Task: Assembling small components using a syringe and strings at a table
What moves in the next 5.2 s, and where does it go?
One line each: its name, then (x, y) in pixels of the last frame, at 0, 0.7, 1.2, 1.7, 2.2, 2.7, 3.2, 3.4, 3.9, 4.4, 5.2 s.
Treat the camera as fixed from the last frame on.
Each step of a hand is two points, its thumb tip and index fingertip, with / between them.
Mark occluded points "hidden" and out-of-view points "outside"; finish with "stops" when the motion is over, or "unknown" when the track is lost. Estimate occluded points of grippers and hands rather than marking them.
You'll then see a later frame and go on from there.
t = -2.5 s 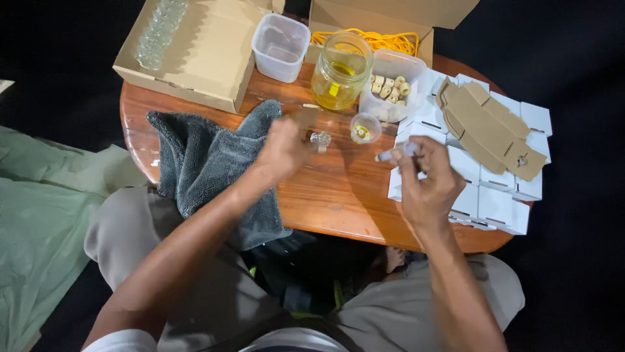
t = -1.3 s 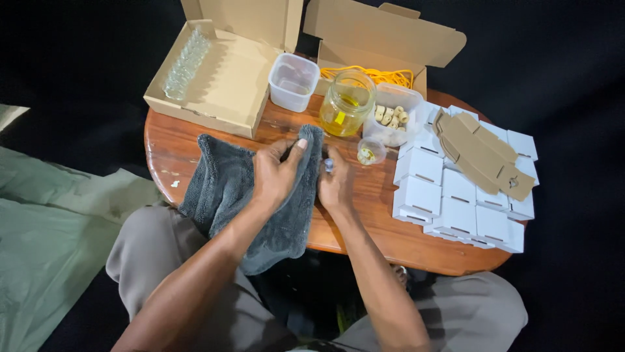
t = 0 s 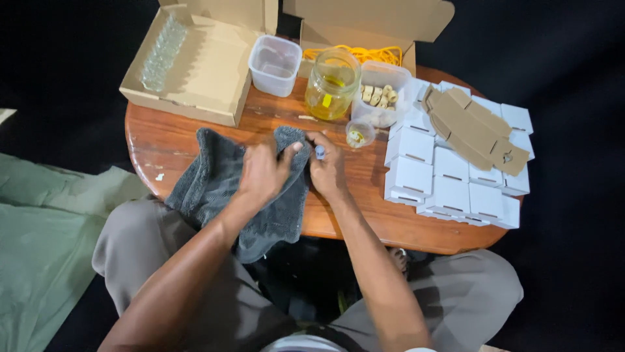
plastic syringe: (319, 153) (322, 153) (321, 155) (287, 60) (296, 104) (303, 140) (302, 140) hidden hidden hidden hidden
small clear glass bottle: hidden (303, 140) (297, 145) hidden hidden hidden (299, 134) (297, 138) (293, 138) (324, 145) (328, 147)
left hand: (299, 141)/(277, 158) (283, 127)/(267, 145) (293, 141)/(285, 148) (291, 137)/(282, 140) (276, 118)/(276, 127) (283, 116)/(285, 130) (269, 113)/(279, 139) (292, 119)/(281, 138) (281, 125)/(274, 94) (325, 146)/(326, 138) (313, 164)/(320, 146)
right hand: (307, 145)/(298, 139) (303, 141)/(303, 130) (297, 144)/(297, 137) (282, 62)/(280, 49) (272, 75)/(276, 77) (307, 133)/(300, 129) (307, 133)/(299, 141) (305, 133)/(297, 139) (301, 133)/(300, 127) (291, 52)/(279, 52) (287, 50)/(287, 52)

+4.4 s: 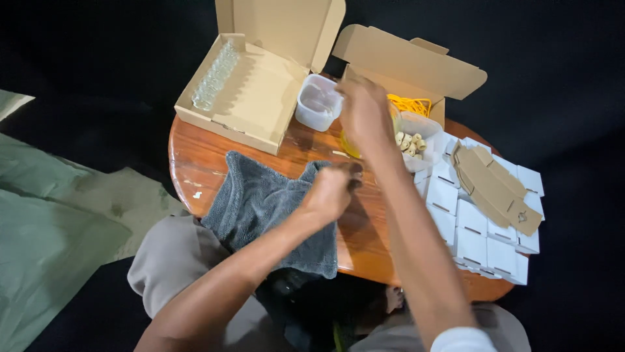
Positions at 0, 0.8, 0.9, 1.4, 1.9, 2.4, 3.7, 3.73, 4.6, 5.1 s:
plastic syringe: hidden hidden (337, 70) (390, 122) (406, 111) hidden hidden hidden hidden hidden
left hand: (356, 181)/(358, 173) (342, 195)/(351, 180) (343, 189)/(343, 184) (366, 125)/(368, 97) (385, 123)/(382, 120) (389, 115)/(380, 103) (372, 116)/(377, 112) (373, 116)/(378, 111) (370, 126)/(373, 120) (366, 126)/(369, 122)
right hand: (344, 93)/(333, 91) (338, 89)/(338, 91) (352, 76)/(347, 78) (396, 123)/(393, 122) (388, 114)/(403, 112) (403, 113)/(398, 112) (404, 124)/(403, 120) (403, 124)/(402, 121) (401, 125)/(403, 126) unknown

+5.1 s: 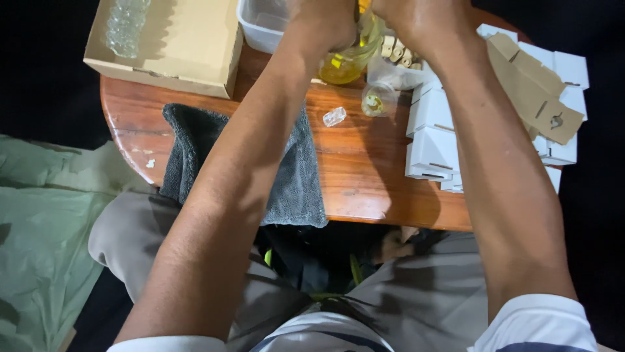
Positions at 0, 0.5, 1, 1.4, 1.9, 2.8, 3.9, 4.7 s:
gray microfiber towel: (244, 164) (244, 164) (244, 164) (234, 169) (232, 156) stops
plastic syringe: hidden outside outside (399, 6) (456, 53) (424, 119) (411, 124) (405, 128)
small clear glass bottle: (334, 116) (334, 116) (334, 116) (334, 116) (333, 115) (367, 161) stops
left hand: (337, 35)/(340, 28) (366, 1)/(366, 6) (380, 33)/(369, 7) (286, 160)/(292, 130) (335, 132)/(328, 106) (371, 169)/(372, 158) stops

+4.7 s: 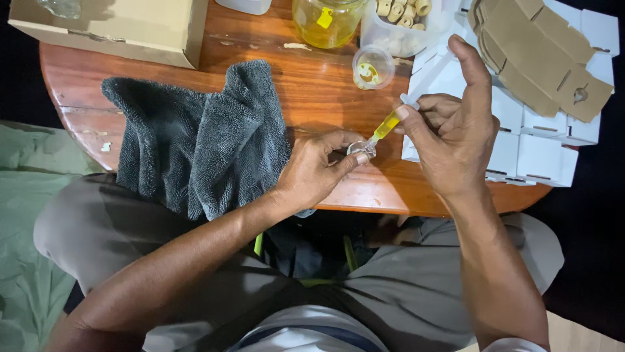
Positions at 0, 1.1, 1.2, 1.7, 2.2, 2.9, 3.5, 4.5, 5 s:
right hand: (399, 103)/(454, 44) (399, 106)/(451, 47) (399, 106)/(450, 49) (398, 105)/(450, 49) (397, 106)/(449, 49) (398, 105)/(447, 52) (398, 105)/(446, 53) (396, 110)/(444, 53) (398, 110)/(441, 59)

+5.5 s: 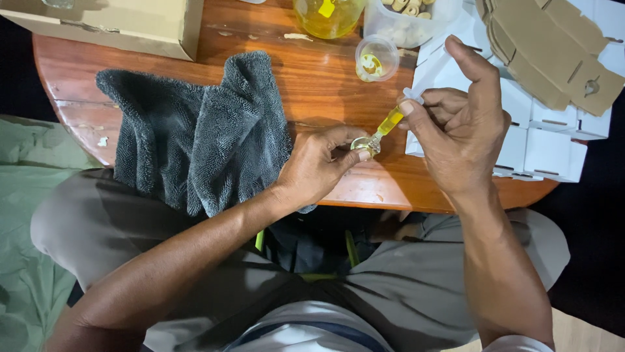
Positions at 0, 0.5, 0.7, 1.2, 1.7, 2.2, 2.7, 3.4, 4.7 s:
right hand: (404, 102)/(450, 49) (404, 102)/(448, 50) (405, 101)/(445, 53) (405, 102)/(447, 51) (404, 103)/(442, 56) (406, 101)/(444, 56) (407, 102)/(440, 59) (407, 103)/(440, 59) (405, 102)/(434, 66)

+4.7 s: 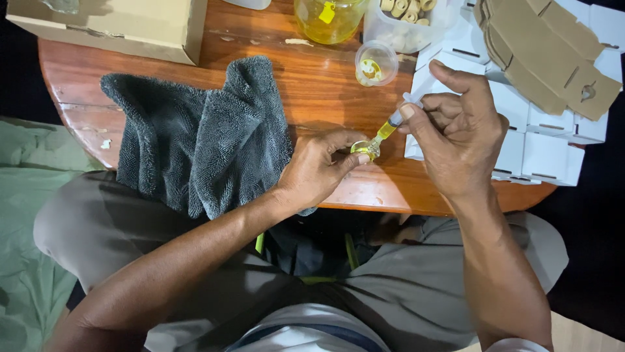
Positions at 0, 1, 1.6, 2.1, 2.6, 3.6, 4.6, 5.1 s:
plastic syringe: (400, 112) (400, 114) (399, 114) (399, 115) (398, 116) (437, 105) outside hidden
small clear glass bottle: (364, 151) (365, 150) (364, 150) (365, 150) (365, 149) (356, 108) (344, 99) (344, 99)
left hand: (365, 157)/(369, 142) (365, 157)/(368, 142) (365, 155)/(368, 141) (365, 156)/(369, 142) (364, 157)/(368, 141) (359, 119)/(360, 97) outside outside
right hand: (404, 106)/(432, 71) (404, 105)/(428, 76) (403, 106)/(427, 77) (405, 107)/(423, 83) (405, 107)/(424, 85) (452, 98)/(467, 69) outside outside

